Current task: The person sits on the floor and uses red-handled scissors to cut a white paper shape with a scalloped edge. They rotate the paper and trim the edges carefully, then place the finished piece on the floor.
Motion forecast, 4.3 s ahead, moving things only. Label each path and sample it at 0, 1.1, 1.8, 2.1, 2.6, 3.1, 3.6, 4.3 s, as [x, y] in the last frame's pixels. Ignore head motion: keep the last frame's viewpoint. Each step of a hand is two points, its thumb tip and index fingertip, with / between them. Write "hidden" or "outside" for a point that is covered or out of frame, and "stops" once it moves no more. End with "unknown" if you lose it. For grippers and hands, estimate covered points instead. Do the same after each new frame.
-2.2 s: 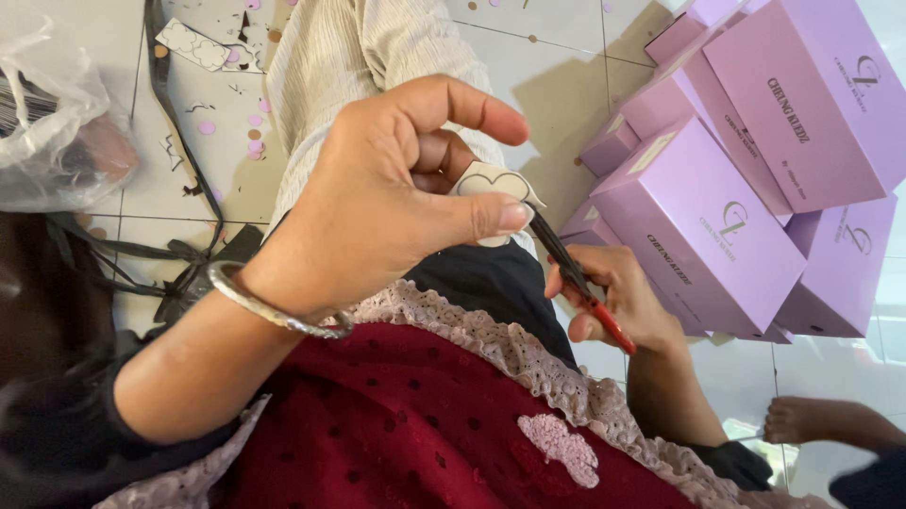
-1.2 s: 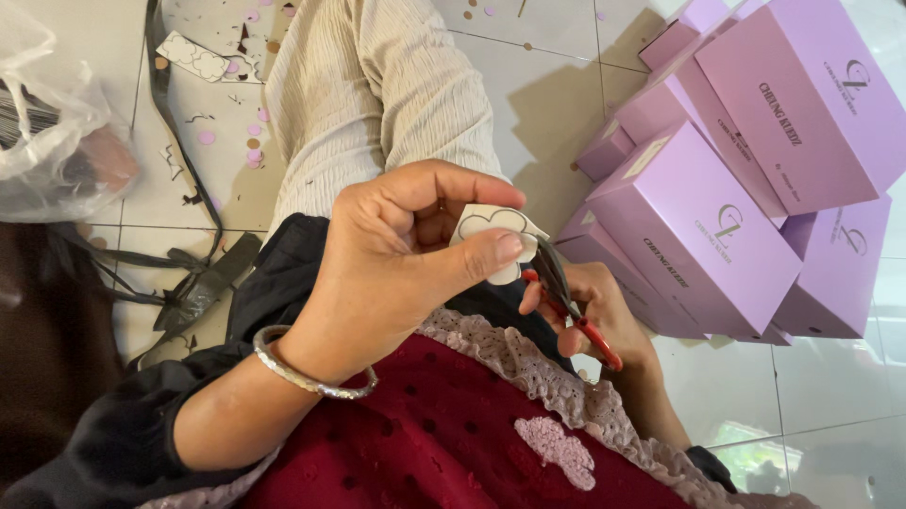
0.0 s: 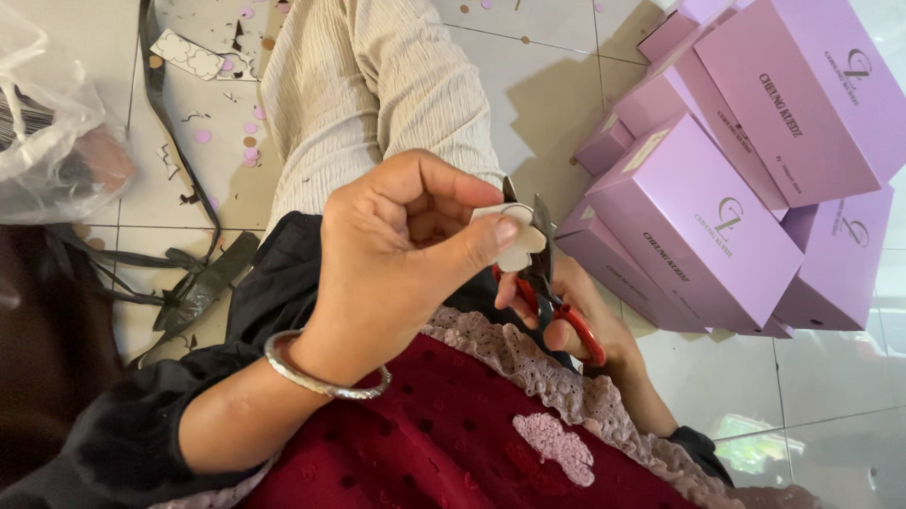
white scalloped paper flower: [512, 235] [531, 248] [516, 243] [496, 230] [489, 229] [487, 235] [493, 231] [502, 208]
red-handled scissors: [545, 286] [539, 288] [550, 267] [544, 279] [538, 284] [538, 286] [544, 266] [577, 187]
left hand: [501, 224]/[491, 198] [516, 243]/[494, 230] [503, 235]/[494, 212] [500, 223]/[495, 196] [500, 225]/[483, 169] [502, 228]/[483, 165] [501, 223]/[484, 170] [500, 208]/[502, 186]
right hand: [573, 339]/[511, 308] [531, 267]/[512, 291] [532, 290]/[519, 296] [577, 337]/[521, 302] [572, 346]/[519, 312] [566, 347]/[535, 317] [528, 302]/[519, 296] [521, 224]/[531, 251]

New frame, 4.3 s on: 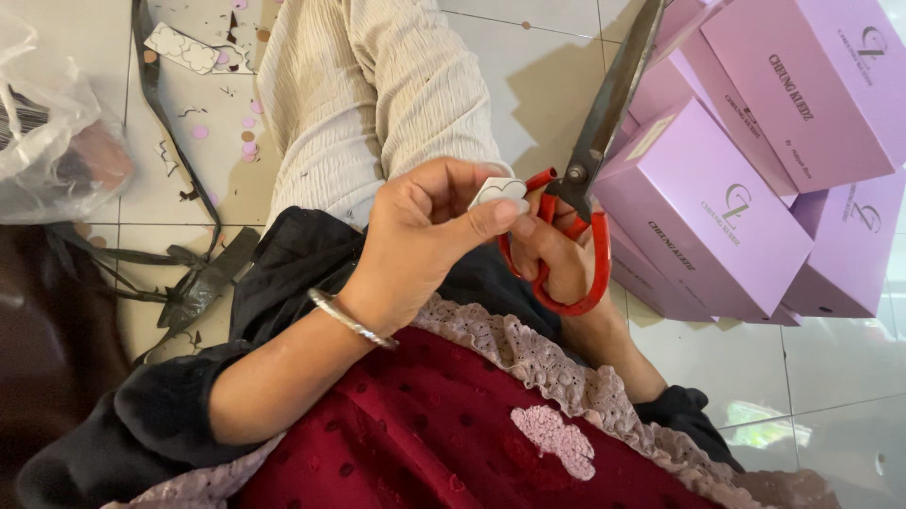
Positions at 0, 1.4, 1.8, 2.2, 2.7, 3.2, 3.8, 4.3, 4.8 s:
white scalloped paper flower: [500, 198] [462, 165] [456, 160] [457, 156] [467, 165] [474, 178] [476, 178] [473, 175] [473, 157]
red-handled scissors: [578, 175] [541, 230] [529, 249] [531, 256] [531, 267] [552, 273] [555, 273] [568, 266] [571, 248]
left hand: [497, 198]/[500, 176] [475, 188]/[469, 162] [468, 179]/[461, 167] [470, 175]/[466, 166] [480, 185]/[474, 184] [491, 200]/[474, 211] [487, 200]/[458, 212] [487, 194]/[459, 206] [480, 173]/[483, 168]
right hand: [521, 215]/[531, 242] [550, 290]/[506, 262] [526, 305]/[504, 278] [514, 301]/[513, 282] [511, 308]/[517, 287] [541, 319]/[548, 292] [559, 325]/[557, 295] [568, 317]/[578, 290] [576, 309]/[532, 267]

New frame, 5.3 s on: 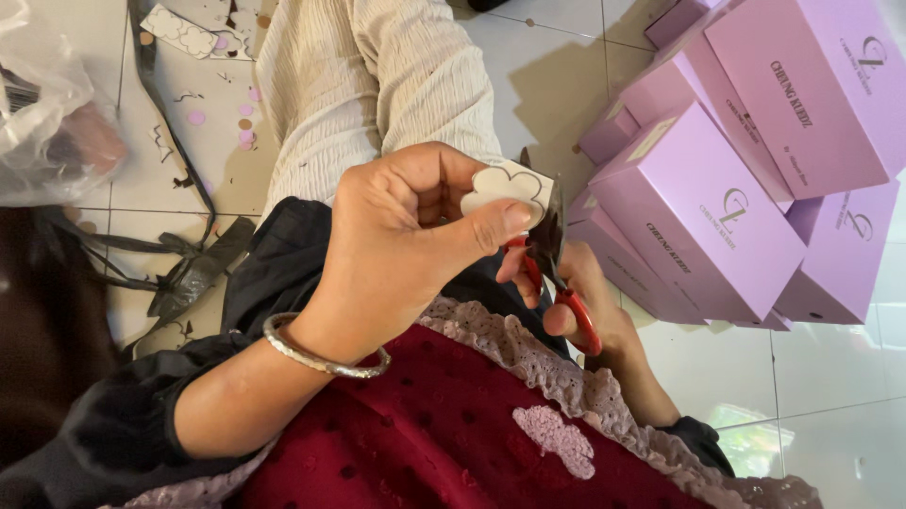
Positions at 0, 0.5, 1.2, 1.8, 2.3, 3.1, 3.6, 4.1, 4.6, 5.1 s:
white scalloped paper flower: [507, 194] [507, 198] [511, 202] [520, 217] [525, 229] [531, 241] [527, 241] [518, 246] [503, 202] [500, 200]
left hand: [517, 213]/[508, 202] [519, 216]/[501, 201] [515, 206]/[493, 187] [526, 218]/[494, 211] [526, 231]/[498, 220] [528, 229]/[525, 225] [528, 234]/[524, 227] [521, 229]/[517, 230] [514, 204]/[513, 201] [514, 203]/[510, 197]
right hand: [569, 324]/[511, 280] [569, 318]/[506, 280] [563, 317]/[497, 276] [553, 316]/[497, 255] [529, 294]/[507, 262] [541, 295]/[530, 266] [545, 289]/[544, 272] [552, 289]/[551, 286] [517, 230]/[514, 266] [567, 314]/[517, 276]

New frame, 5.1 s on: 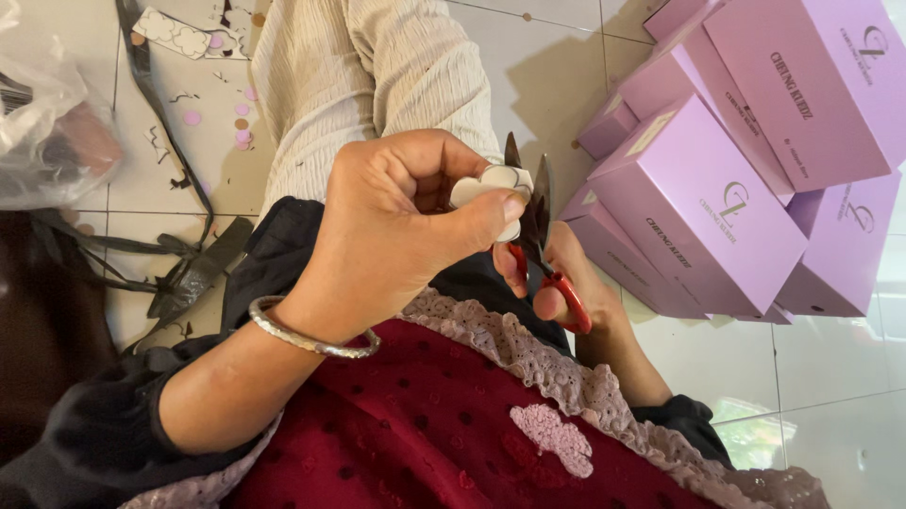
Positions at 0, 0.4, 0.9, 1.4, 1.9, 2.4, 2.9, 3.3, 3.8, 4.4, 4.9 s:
white scalloped paper flower: [494, 198] [490, 195] [478, 154] [474, 164] [477, 167] [473, 172] [469, 168] [469, 172] [470, 167] [486, 159] [484, 160]
red-handled scissors: [534, 249] [535, 245] [515, 226] [510, 226] [517, 226] [522, 233] [522, 233] [527, 234] [530, 234] [514, 222] [508, 224]
left hand: [507, 201]/[504, 195] [507, 199]/[504, 193] [502, 178]/[495, 172] [494, 176]/[483, 192] [498, 181]/[484, 198] [498, 194]/[490, 199] [490, 188]/[486, 191] [495, 192]/[481, 201] [487, 180]/[470, 199] [488, 167]/[486, 192] [487, 167]/[486, 190]
right hand: [563, 312]/[515, 274] [514, 273]/[533, 281] [544, 293]/[494, 264] [507, 267]/[480, 252] [502, 213]/[488, 246] [560, 295]/[499, 255] [531, 268]/[524, 267] [574, 294]/[521, 262] [539, 280]/[527, 261] [496, 221]/[487, 246] [515, 280]/[486, 270]

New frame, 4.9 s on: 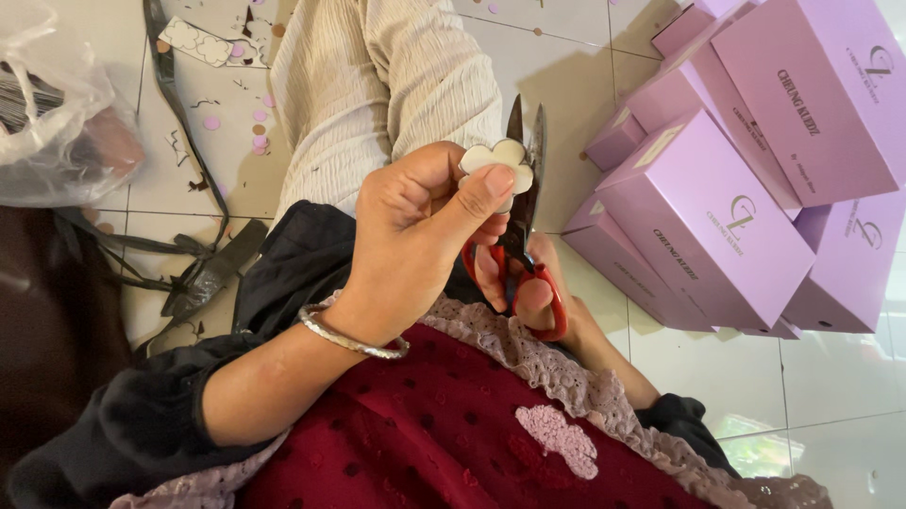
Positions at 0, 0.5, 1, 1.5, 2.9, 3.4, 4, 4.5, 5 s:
white scalloped paper flower: [495, 170] [499, 178] [463, 151] [444, 148] [434, 186] [420, 186] [364, 144] [372, 155] [373, 164]
red-handled scissors: [517, 233] [519, 230] [548, 194] [542, 181] [516, 167] [501, 177] [474, 236] [473, 246] [476, 249]
left hand: [499, 177]/[497, 199] [498, 190]/[498, 216] [468, 163]/[476, 161] [439, 158]/[436, 137] [414, 190]/[418, 179] [424, 190]/[425, 178] [370, 159]/[361, 127] [381, 173]/[367, 139] [384, 184]/[374, 149]
right hand: [522, 288]/[493, 278] [555, 296]/[489, 268] [558, 257]/[502, 212] [506, 216]/[503, 184] [474, 206]/[463, 195] [465, 216]/[464, 222] [456, 285]/[471, 263] [454, 287]/[473, 269] [456, 293]/[475, 274]

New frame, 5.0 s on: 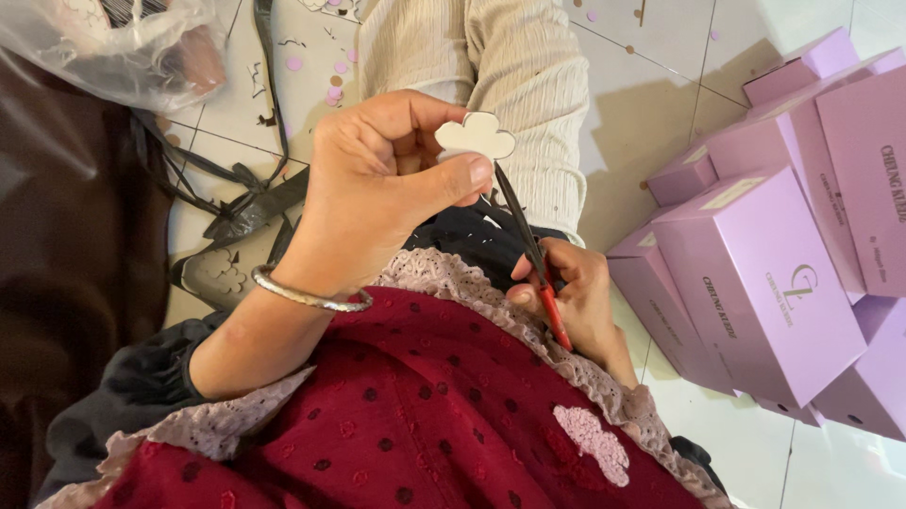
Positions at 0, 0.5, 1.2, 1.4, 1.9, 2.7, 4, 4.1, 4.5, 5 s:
white scalloped paper flower: [474, 141] [479, 144] [476, 142] [478, 152] [478, 145] [482, 154] [480, 157] [480, 157] [486, 160] [516, 174]
red-handled scissors: [532, 254] [535, 257] [536, 256] [535, 258] [539, 267] [540, 263] [550, 265] [553, 268] [561, 271] [590, 241]
left hand: [481, 164]/[479, 127] [485, 163]/[483, 130] [482, 164]/[480, 130] [485, 174]/[480, 134] [481, 169]/[481, 136] [490, 173]/[488, 145] [488, 174]/[487, 141] [488, 175]/[487, 142] [485, 175]/[484, 146] [525, 190]/[514, 151]
right hand: [504, 293]/[523, 279] [511, 299]/[523, 287] [519, 303]/[529, 288] [524, 306]/[527, 293] [542, 319]/[525, 304] [526, 316]/[529, 294] [516, 302]/[549, 281] [517, 306]/[552, 285] [534, 314]/[553, 282] [603, 299]/[540, 257]

